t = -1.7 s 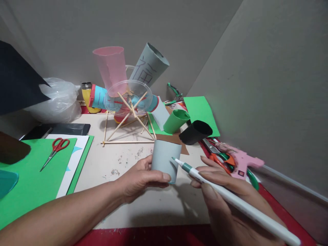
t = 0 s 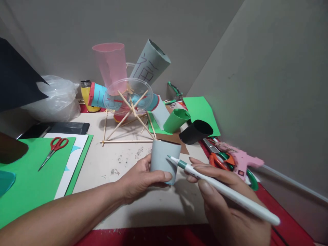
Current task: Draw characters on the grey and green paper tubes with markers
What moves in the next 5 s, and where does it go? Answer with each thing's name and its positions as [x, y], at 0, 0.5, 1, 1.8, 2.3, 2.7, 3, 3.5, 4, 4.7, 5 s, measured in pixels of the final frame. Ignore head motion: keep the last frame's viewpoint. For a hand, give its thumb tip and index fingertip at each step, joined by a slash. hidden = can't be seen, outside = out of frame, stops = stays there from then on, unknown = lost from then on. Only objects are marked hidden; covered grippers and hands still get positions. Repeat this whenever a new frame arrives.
white marker with green tip: [223, 189] [231, 200] [229, 201] [226, 203] [227, 204] [227, 204] [229, 205] [231, 207] [222, 202] [226, 206] [219, 205]
left hand: [176, 176]/[171, 162] [179, 182]/[171, 161] [179, 184]/[170, 162] [183, 186]/[172, 160] [186, 187]/[172, 160] [184, 187]/[171, 160] [184, 186]/[171, 160] [181, 180]/[171, 158] [177, 183]/[168, 157] stops
right hand: [198, 178]/[193, 172] [197, 186]/[198, 177] [195, 187]/[195, 179] [195, 188]/[194, 179] [195, 188]/[194, 180] [196, 188]/[194, 179] [196, 188]/[194, 180] [201, 190]/[197, 185] [193, 188]/[194, 186] [195, 189]/[195, 185] [192, 187]/[189, 185]

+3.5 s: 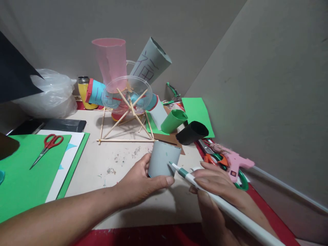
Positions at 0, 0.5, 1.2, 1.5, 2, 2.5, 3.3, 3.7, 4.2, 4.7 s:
white marker with green tip: [225, 207] [217, 202] [221, 206] [214, 205] [207, 200] [210, 200] [220, 199] [207, 202] [207, 201] [214, 200]
left hand: [178, 180]/[167, 158] [174, 183]/[165, 157] [175, 186]/[164, 158] [173, 185]/[163, 158] [172, 184]/[163, 157] [174, 184]/[163, 157] stops
right hand: [196, 190]/[194, 185] [189, 188]/[190, 186] [191, 189]/[191, 185] [188, 187]/[186, 186] [184, 185]/[181, 182] [186, 186]/[183, 181] [191, 185]/[193, 179] [186, 188]/[183, 184] [185, 188]/[182, 182] [189, 186]/[187, 180]

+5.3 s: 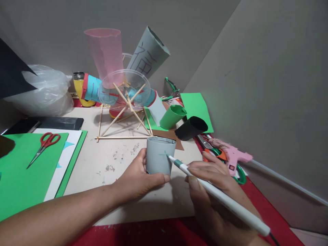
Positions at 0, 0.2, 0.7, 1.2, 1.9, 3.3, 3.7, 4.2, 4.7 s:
white marker with green tip: [218, 193] [218, 193] [221, 192] [222, 191] [223, 191] [213, 197] [208, 198] [197, 197] [220, 203]
right hand: [188, 179]/[188, 174] [190, 179]/[191, 175] [190, 179]/[191, 174] [189, 177]/[192, 172] [190, 178]/[192, 171] [187, 181]/[184, 178] [183, 185]/[180, 179] [177, 187]/[173, 178] [189, 189]/[187, 182]

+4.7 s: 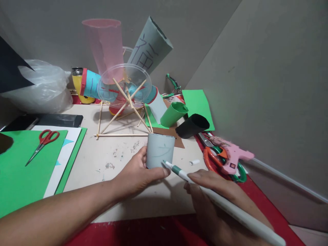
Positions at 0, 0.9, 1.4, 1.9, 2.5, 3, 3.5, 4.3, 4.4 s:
grey paper tube: [160, 152] [163, 153] [163, 153] [162, 152] [162, 152] [166, 157] [175, 163] [167, 157] [165, 156]
white marker with green tip: [221, 202] [218, 188] [222, 192] [228, 198] [228, 197] [243, 171] [218, 153] [241, 165] [247, 175]
left hand: [173, 172]/[164, 151] [175, 178]/[167, 151] [174, 178]/[166, 151] [176, 178]/[166, 151] [174, 178]/[166, 151] [177, 184]/[166, 152] [182, 194]/[174, 159] [181, 187]/[168, 156] [177, 183]/[166, 156]
right hand: [190, 187]/[188, 181] [189, 176]/[188, 167] [192, 179]/[189, 172] [194, 182]/[191, 183] [195, 182]/[192, 183] [219, 160]/[214, 145] [200, 148]/[194, 137] [215, 159]/[223, 138] [219, 164]/[221, 144]

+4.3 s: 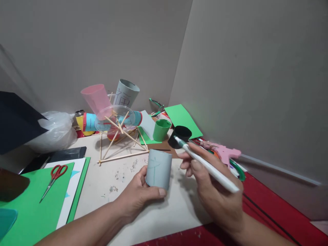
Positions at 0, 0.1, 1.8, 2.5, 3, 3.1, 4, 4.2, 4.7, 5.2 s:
white marker with green tip: [206, 164] [210, 171] [233, 195] [227, 192] [237, 195] [238, 196] [209, 189] [206, 188] [210, 189] [213, 188]
left hand: [170, 192]/[162, 169] [167, 190]/[160, 169] [169, 189]/[163, 175] stops
right hand: [190, 163]/[188, 145] [191, 166]/[187, 151] [204, 184]/[202, 177] [196, 179]/[193, 180] unknown

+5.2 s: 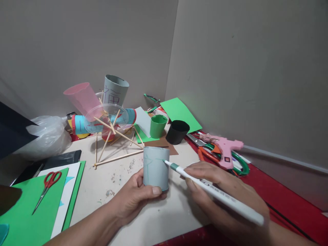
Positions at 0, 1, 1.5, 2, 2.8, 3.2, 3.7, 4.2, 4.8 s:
white marker with green tip: [213, 191] [219, 184] [215, 185] [210, 180] [213, 193] [210, 195] [206, 193] [210, 191] [213, 187]
left hand: [164, 191]/[162, 176] [156, 184]/[162, 176] [155, 183]/[162, 175] [155, 183]/[162, 175] [161, 186]/[161, 170] [162, 188]/[160, 170] [162, 187]/[160, 172] [162, 187]/[162, 170] [160, 186]/[161, 171]
right hand: [192, 178]/[184, 175] [199, 172]/[192, 172] [195, 174]/[189, 170] [192, 172]/[186, 167] [196, 181]/[186, 179] [195, 183]/[185, 181] [191, 184]/[180, 179] [195, 184]/[185, 179] [193, 179]/[187, 174]

